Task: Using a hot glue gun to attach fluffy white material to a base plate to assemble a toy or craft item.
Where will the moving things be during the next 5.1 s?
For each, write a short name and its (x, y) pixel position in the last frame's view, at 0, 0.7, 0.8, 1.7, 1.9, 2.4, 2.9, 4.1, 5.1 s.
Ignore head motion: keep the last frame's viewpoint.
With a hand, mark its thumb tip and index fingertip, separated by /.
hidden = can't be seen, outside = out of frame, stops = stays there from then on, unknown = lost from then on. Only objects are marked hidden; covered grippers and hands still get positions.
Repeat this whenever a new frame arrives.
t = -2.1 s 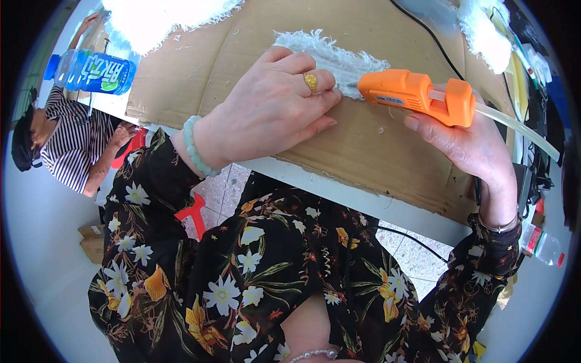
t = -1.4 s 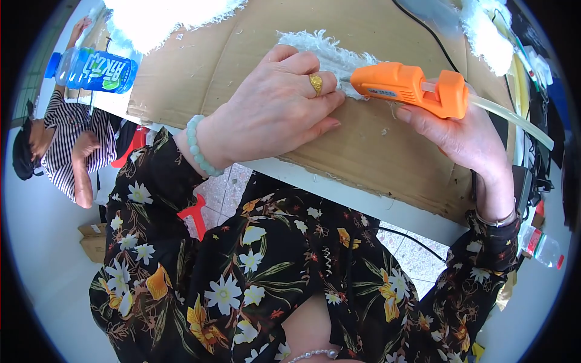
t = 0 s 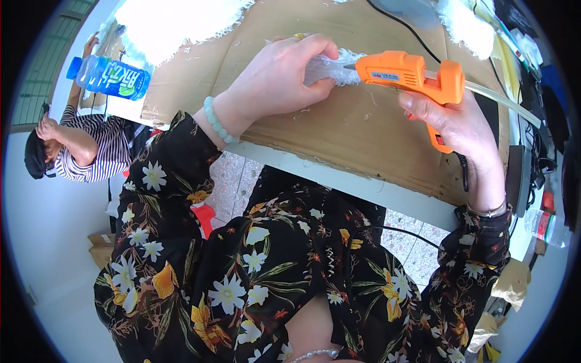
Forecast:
orange hot glue gun: (413, 76) (411, 73) (410, 72) (453, 64) (451, 57) (446, 58) (450, 54) (388, 62) (384, 63)
fluffy white fabric piece: (325, 67) (334, 69) (336, 69) (336, 60) (336, 49) (332, 57) (300, 57) (306, 48) (306, 51)
left hand: (327, 78)/(331, 57) (337, 81)/(340, 59) (339, 82)/(341, 59) (340, 58)/(330, 36) (347, 59)/(335, 32) (315, 69)/(312, 55) (273, 16)/outside (295, 82)/(293, 81) (283, 72)/(287, 63)
right hand: (403, 98)/(404, 84) (403, 98)/(405, 82) (402, 97)/(404, 80) (454, 66)/(441, 84) (454, 58)/(440, 79) (446, 61)/(434, 78) (449, 60)/(437, 74) (379, 84)/(382, 68) (373, 87)/(384, 81)

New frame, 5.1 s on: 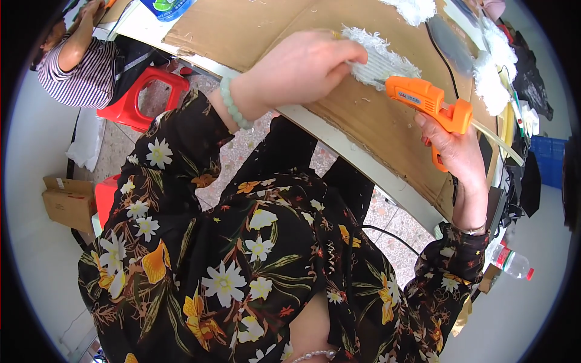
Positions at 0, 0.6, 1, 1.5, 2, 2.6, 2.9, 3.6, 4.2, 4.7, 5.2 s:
orange hot glue gun: (430, 102) (420, 98) (419, 92) (420, 82) (422, 71) (421, 84) (423, 95) (424, 86) (425, 98) (452, 102) (469, 91)
fluffy white fabric piece: (378, 61) (377, 67) (377, 67) (373, 73) (379, 77) (379, 82) (377, 76) (383, 91) (380, 83) (388, 83) (392, 78)
left hand: (348, 68)/(356, 62) (345, 36)/(364, 41) (350, 35)/(368, 40) (353, 21)/(374, 25) (354, 25)/(381, 31) (359, 43)/(377, 35) (358, 44)/(373, 37) (361, 44)/(379, 43) (359, 42)/(376, 41) (332, 33)/(345, 26) (346, 52)/(348, 46)
right hand: (417, 117)/(421, 113) (408, 115)/(413, 111) (406, 109)/(412, 107) (404, 99)/(411, 95) (405, 87)/(411, 82) (404, 101)/(412, 99) (408, 110)/(412, 110) (408, 100)/(414, 101) (412, 114)/(416, 112) (447, 112)/(440, 114) (469, 97)/(452, 95)

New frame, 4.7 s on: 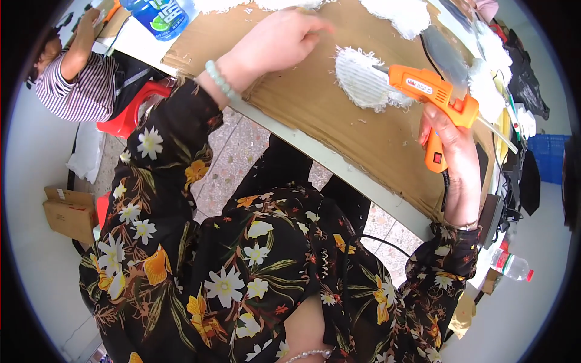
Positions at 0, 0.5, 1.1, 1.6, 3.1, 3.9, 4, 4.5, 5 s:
orange hot glue gun: (435, 94) (452, 83) (439, 89) (405, 73) (450, 83) (449, 82) stops
fluffy white fabric piece: (369, 80) (374, 74) (376, 77) (378, 78) (392, 88) (399, 87) (397, 87) (407, 91) (404, 88)
left hand: (315, 36)/(328, 29) (329, 54)/(331, 47) (320, 40)/(327, 34) (336, 51)/(342, 44) (350, 67)/(357, 48) (355, 71)/(357, 49) (358, 70)/(360, 47) (359, 88)/(376, 58) (372, 74)/(381, 48)
right hand: (429, 104)/(423, 108) (451, 88)/(435, 88) (434, 94)/(420, 96) (389, 83)/(389, 82) (444, 82)/(429, 86) (442, 81)/(428, 87) (442, 79)/(427, 86) (443, 81)/(429, 78) (440, 78)/(425, 78)

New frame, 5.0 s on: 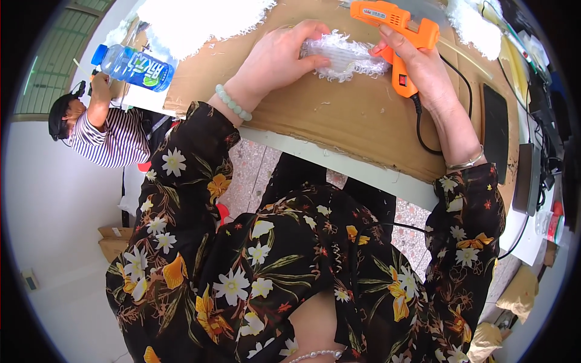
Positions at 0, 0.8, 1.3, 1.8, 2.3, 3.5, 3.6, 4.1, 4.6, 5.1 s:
orange hot glue gun: (396, 25) (396, 21) (397, 19) (397, 20) (395, 19) (412, 20) (411, 19) (410, 19) (424, 19) (448, 25)
left hand: (327, 60)/(324, 31) (337, 67)/(338, 27) (343, 68)/(341, 26) (344, 56)/(337, 24) (345, 60)/(343, 26) (334, 100)/(339, 78) (335, 88)/(338, 68) (325, 52)/(334, 40) (343, 34)/(349, 16) (369, 69)/(377, 32)
right hand: (385, 27)/(379, 36) (387, 26)/(379, 36) (388, 21)/(382, 37) (387, 21)/(379, 36) (386, 19)/(378, 35) (408, 17)/(393, 29) (408, 16)/(393, 28) (405, 18)/(390, 27) (424, 17)/(408, 27) (446, 20)/(432, 26)

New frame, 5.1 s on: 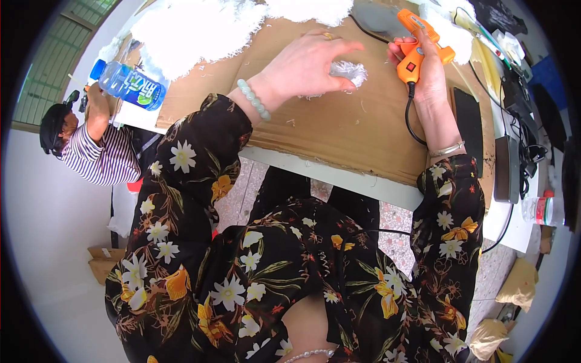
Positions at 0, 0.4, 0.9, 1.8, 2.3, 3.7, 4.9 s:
orange hot glue gun: (423, 36) (414, 35) (413, 32) (409, 33) (412, 33) (408, 34) (412, 42)
fluffy white fabric piece: (336, 74) (341, 74) (324, 81) (324, 81) (322, 69) hidden hidden
left hand: (350, 85)/(356, 50) (352, 87)/(366, 61) (354, 59)/(363, 41) (301, 14)/(312, 1) (316, 84)/(332, 49) outside outside
right hand: (421, 31)/(408, 39) (414, 30)/(400, 37) (411, 30)/(397, 37) (405, 27)/(391, 35) (409, 28)/(398, 38) (414, 32)/(402, 42) (415, 40)/(401, 49)

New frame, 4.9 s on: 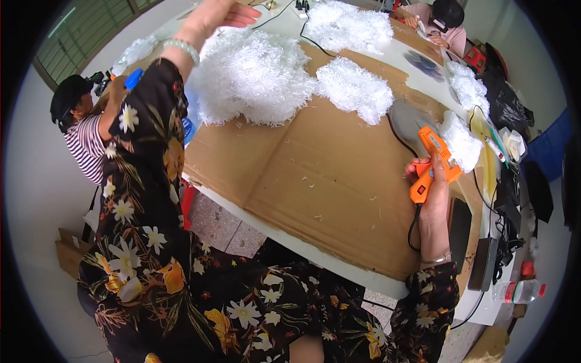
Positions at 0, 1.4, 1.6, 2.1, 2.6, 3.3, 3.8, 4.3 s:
orange hot glue gun: (437, 154) (436, 148) (435, 147) (435, 146) (438, 149) (441, 146) (444, 156) (398, 161)
fluffy white fabric piece: hidden (369, 91) (359, 87) (350, 101) (304, 180) (326, 199) (355, 200) (343, 185)
left hand: outside (366, 95)/(360, 87) (361, 69)/(356, 68) (352, 47)/(352, 57) (383, 150)/(381, 147) (353, 181)/(342, 162) (357, 197)/(364, 189) (329, 166)/(327, 157)
right hand: (440, 153)/(425, 158) (435, 145)/(420, 150) (434, 144)/(419, 151) (435, 142)/(422, 148) (439, 146)/(426, 151) (436, 141)/(424, 144) (441, 144)/(426, 148) (397, 159)/(382, 168)

